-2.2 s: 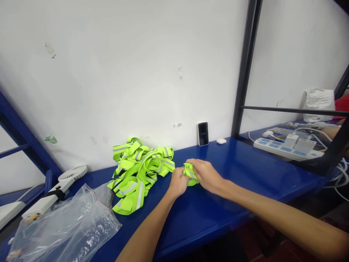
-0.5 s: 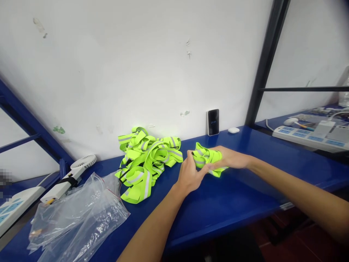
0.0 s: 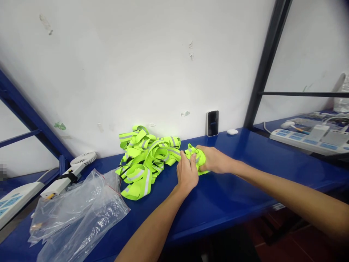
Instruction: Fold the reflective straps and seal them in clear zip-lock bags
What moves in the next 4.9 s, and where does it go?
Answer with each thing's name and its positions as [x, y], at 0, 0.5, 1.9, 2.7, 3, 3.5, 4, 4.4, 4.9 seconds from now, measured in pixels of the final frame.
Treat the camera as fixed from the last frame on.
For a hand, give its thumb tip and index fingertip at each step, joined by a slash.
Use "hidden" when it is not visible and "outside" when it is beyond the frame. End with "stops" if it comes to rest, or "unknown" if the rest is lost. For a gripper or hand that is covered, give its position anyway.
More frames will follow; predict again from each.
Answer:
neon yellow reflective strap: [196, 158] [193, 159] [191, 155] [189, 154] [190, 150] [192, 155] [194, 154] [195, 152] [191, 159]
clear zip-lock bag: [90, 227] [90, 227] [90, 227] [90, 227] [74, 257] [92, 244] [138, 204] [164, 156] [158, 160]
left hand: [192, 155]/[186, 151] [190, 153]/[187, 156] [178, 152]/[182, 152] [123, 194]/[114, 165] [116, 201]/[120, 185] [93, 240]/[106, 207] [129, 216]/[137, 175] [179, 159]/[174, 142] [180, 161]/[176, 147]
right hand: [201, 169]/[197, 158] [194, 169]/[194, 150] [195, 164]/[189, 150] [187, 148]/[181, 144] [189, 143]/[184, 142] [190, 147]/[185, 146] [193, 144]/[185, 145] [195, 142]/[188, 144] [191, 147]/[183, 148]

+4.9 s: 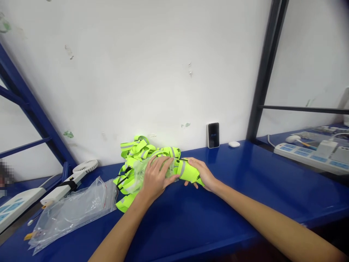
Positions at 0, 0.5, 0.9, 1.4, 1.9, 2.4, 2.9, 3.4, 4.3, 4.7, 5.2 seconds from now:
neon yellow reflective strap: [188, 172] [188, 172] [188, 173] [187, 178] [179, 173] [180, 183] [171, 197] [173, 202] [175, 203] [174, 204] [178, 212]
clear zip-lock bag: [153, 173] [156, 172] [161, 178] [163, 181] [161, 179] [168, 185] [170, 195] [175, 200] [178, 202] [176, 203] [174, 213]
left hand: [177, 174]/[174, 160] [176, 176]/[179, 156] [186, 186]/[186, 160] [187, 186]/[186, 163] [180, 181]/[175, 160] [192, 190]/[192, 166] [182, 164]/[184, 154] [191, 174]/[193, 173] [181, 180]/[179, 181] [179, 172]/[179, 178] [178, 172]/[178, 179]
right hand: [189, 160]/[181, 160] [189, 161]/[182, 162] [186, 164]/[183, 162] [186, 163]/[185, 175] [185, 172]/[181, 167] [183, 177]/[180, 184] [181, 191]/[173, 183] [181, 194]/[185, 199] [188, 180]/[187, 183] [183, 176]/[183, 179] [181, 176]/[181, 180]

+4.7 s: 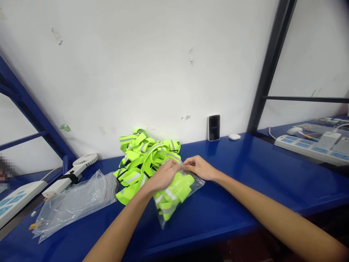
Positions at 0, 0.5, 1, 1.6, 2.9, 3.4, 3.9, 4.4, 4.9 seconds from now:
neon yellow reflective strap: [173, 194] [178, 201] [180, 202] [180, 201] [182, 202] [184, 203] [183, 200] [188, 200] [192, 203]
clear zip-lock bag: [176, 193] [177, 201] [180, 202] [180, 201] [181, 202] [182, 203] [182, 202] [188, 202] [191, 203]
left hand: [179, 164]/[179, 169] [177, 164]/[177, 170] [178, 164]/[178, 169] [178, 166]/[179, 169] [181, 168]/[182, 171] [182, 169]/[182, 174] [179, 168]/[180, 171] [182, 171]/[181, 176] [183, 175]/[183, 178]
right hand: [182, 168]/[182, 170] [181, 168]/[180, 171] [181, 171]/[181, 171] [181, 171]/[182, 171] [181, 172]/[182, 173] [182, 171]/[182, 173] [183, 172]/[185, 174] [184, 169]/[186, 174] [184, 175]/[186, 178]

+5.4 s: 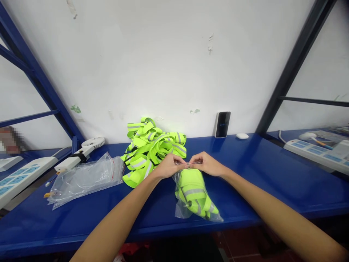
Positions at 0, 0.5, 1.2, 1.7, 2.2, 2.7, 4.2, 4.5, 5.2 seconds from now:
neon yellow reflective strap: [194, 192] [193, 195] [201, 194] [204, 192] [240, 172] [261, 162] [254, 150] stops
clear zip-lock bag: [194, 194] [193, 195] [201, 193] [203, 191] [241, 172] [261, 161] [262, 153] stops
neon yellow reflective strap with black buckle: [147, 162] [147, 162] [147, 162] [147, 162] [147, 162] [147, 162] [168, 166] [163, 159] [165, 159]
left hand: [190, 167]/[187, 168] [189, 168]/[188, 170] [188, 168]/[181, 174] [190, 167]/[177, 174] [149, 199]/[159, 194] [143, 186]/[149, 179] [167, 159]/[170, 158] [152, 145]/[154, 151] [151, 142]/[154, 141]
right hand: [188, 167]/[188, 169] [188, 167]/[192, 171] [199, 166]/[207, 170] [200, 165]/[211, 166] unknown

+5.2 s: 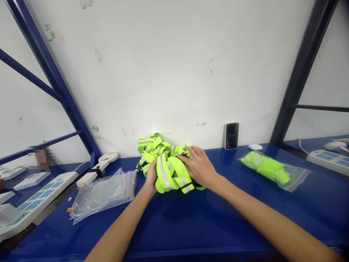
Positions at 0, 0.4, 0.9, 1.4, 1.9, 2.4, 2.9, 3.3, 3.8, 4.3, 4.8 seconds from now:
neon yellow reflective strap with black buckle: [176, 175] [187, 131] [197, 175] [185, 174] [182, 162] [179, 145] [183, 159] [184, 148] [192, 151] [184, 155] [196, 161]
left hand: [161, 157]/[164, 156] [158, 160]/[162, 166] unknown
right hand: [184, 161]/[178, 156] [201, 110]/[190, 101] [175, 129]/[170, 138] [183, 147]/[168, 132] [181, 143]/[166, 144] [215, 121]/[216, 114] [200, 141]/[203, 138] [199, 124]/[204, 121] [218, 99]/[218, 94] [226, 115]/[224, 116] [233, 125]/[232, 130]

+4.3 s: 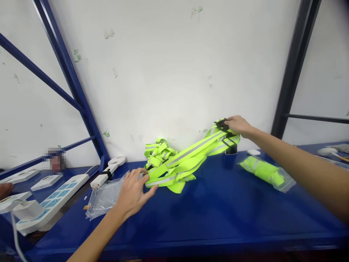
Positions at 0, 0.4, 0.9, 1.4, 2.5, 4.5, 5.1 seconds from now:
neon yellow reflective strap with black buckle: [190, 157] [200, 162] [193, 167] [198, 172] [190, 181] [189, 189] [191, 185]
left hand: [154, 186]/[150, 184] [151, 191]/[157, 190] [152, 199]/[161, 204] [151, 198]/[152, 200] [202, 175]/[202, 166] [193, 171]/[189, 160] [182, 159]/[184, 155]
right hand: [225, 123]/[223, 124] [232, 133]/[231, 136] [219, 135]/[220, 134] [221, 135]/[220, 135] [194, 139]/[201, 135] [193, 169]/[189, 164] [202, 166]/[194, 156]

